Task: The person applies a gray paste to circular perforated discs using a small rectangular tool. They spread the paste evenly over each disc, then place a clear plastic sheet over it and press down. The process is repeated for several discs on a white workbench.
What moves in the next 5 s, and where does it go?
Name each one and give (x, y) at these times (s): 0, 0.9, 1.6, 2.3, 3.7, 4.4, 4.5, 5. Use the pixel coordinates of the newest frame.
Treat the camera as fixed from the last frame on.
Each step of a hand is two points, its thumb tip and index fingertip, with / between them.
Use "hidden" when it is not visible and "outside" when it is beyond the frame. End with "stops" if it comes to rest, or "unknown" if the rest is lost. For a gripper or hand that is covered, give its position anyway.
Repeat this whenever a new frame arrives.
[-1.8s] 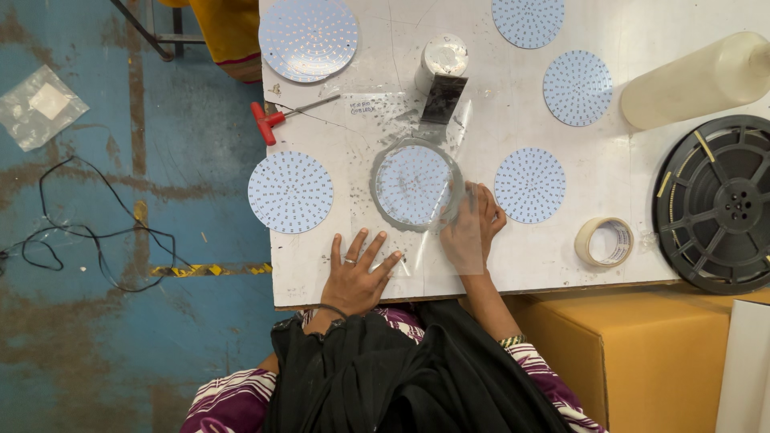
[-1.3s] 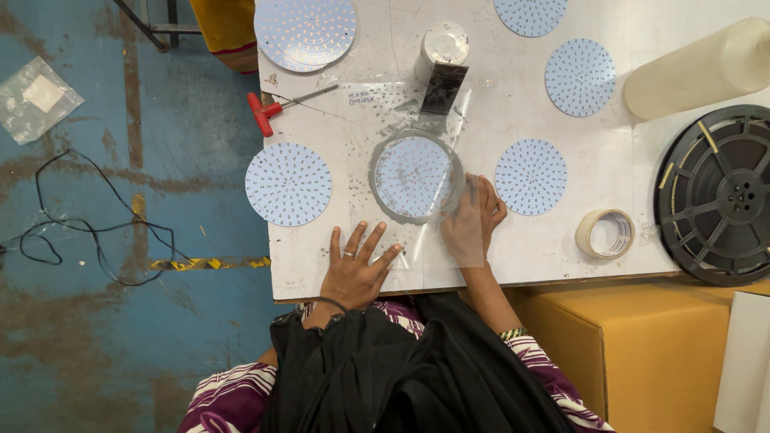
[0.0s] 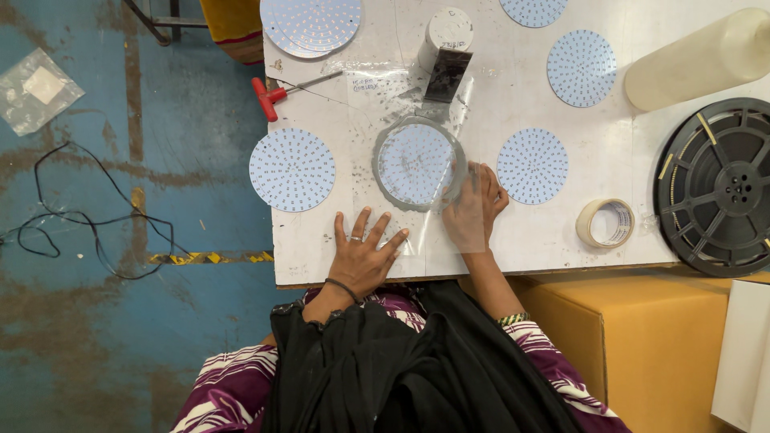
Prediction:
small dark rectangular scraper: (448, 76) (448, 76) (448, 76) (448, 76) (448, 76) (444, 85) (462, 76) (453, 91)
left hand: (396, 252)/(405, 232) (396, 254)/(405, 233) (397, 252)/(406, 232) (397, 251)/(408, 230) (409, 244)/(417, 224) (415, 241)/(422, 220) stops
right hand: (446, 192)/(468, 164) (445, 195)/(470, 165) (450, 192)/(470, 164) (451, 192)/(472, 162) (481, 93)/(497, 71) (469, 74)/(465, 71) (481, 70)/(478, 67) (484, 73)/(489, 70)

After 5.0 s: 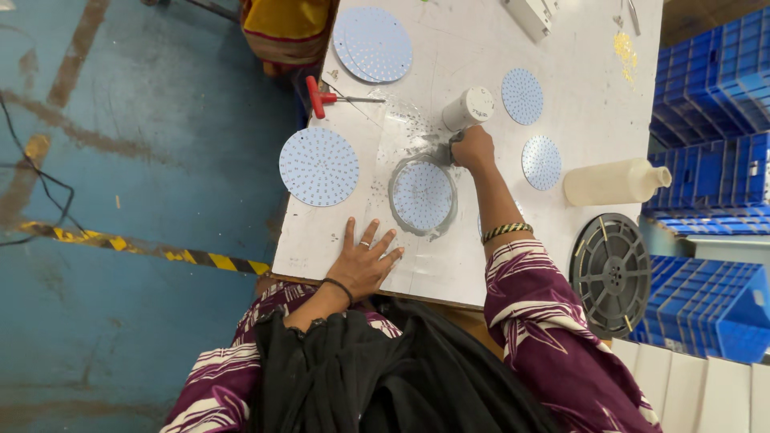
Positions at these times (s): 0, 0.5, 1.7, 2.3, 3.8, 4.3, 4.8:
small dark rectangular scraper: (448, 150) (424, 141) (414, 230) (435, 161) (448, 220) (450, 213) (455, 157)
right hand: (458, 146)/(461, 146) (433, 135)/(438, 131) (424, 242)/(409, 230) (440, 168)/(422, 156) (450, 225)/(436, 212) (450, 219)/(437, 206) (461, 163)/(445, 153)

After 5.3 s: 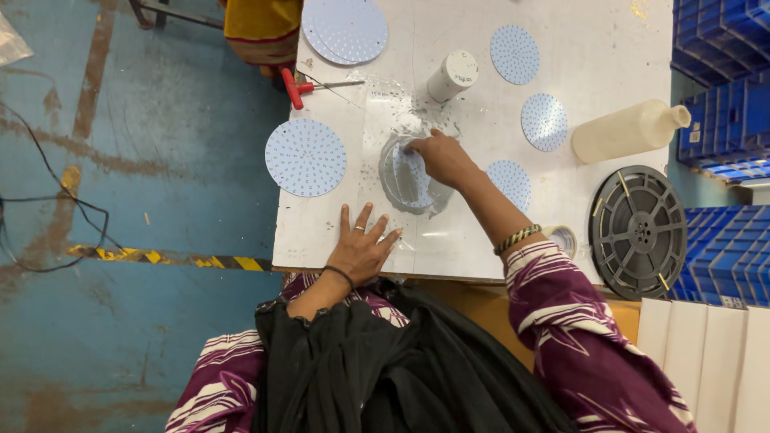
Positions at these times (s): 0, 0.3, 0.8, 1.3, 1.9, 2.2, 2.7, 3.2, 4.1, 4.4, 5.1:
small dark rectangular scraper: (410, 152) (414, 188) (422, 142) (429, 203) (418, 195) (402, 221) (425, 138) (395, 146) (454, 144) (439, 168) (413, 215)
right hand: (430, 154)/(406, 149) (434, 191)/(412, 188) (441, 147)/(423, 142) (448, 206)/(428, 201) (434, 203)/(419, 189) (413, 230)/(400, 212) (435, 144)/(418, 135) (411, 140)/(391, 147) (466, 149)/(450, 143) (454, 176)/(437, 169) (428, 219)/(413, 216)

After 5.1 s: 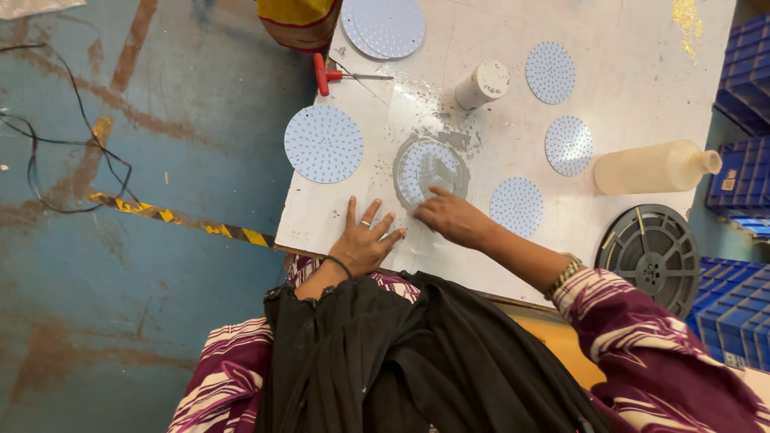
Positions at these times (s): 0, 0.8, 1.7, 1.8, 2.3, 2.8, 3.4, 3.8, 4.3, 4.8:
small dark rectangular scraper: (417, 213) (419, 216) (427, 179) (409, 170) (401, 165) (409, 171) (403, 167) (411, 195) (410, 192) (441, 137)
right hand: (432, 219)/(417, 215) (433, 224)/(418, 215) (445, 187)/(423, 180) (427, 179)/(408, 169) (422, 170)/(403, 162) (425, 178)/(406, 173) (420, 169)/(400, 164) (432, 191)/(406, 188) (430, 194)/(405, 189) (452, 151)/(437, 137)

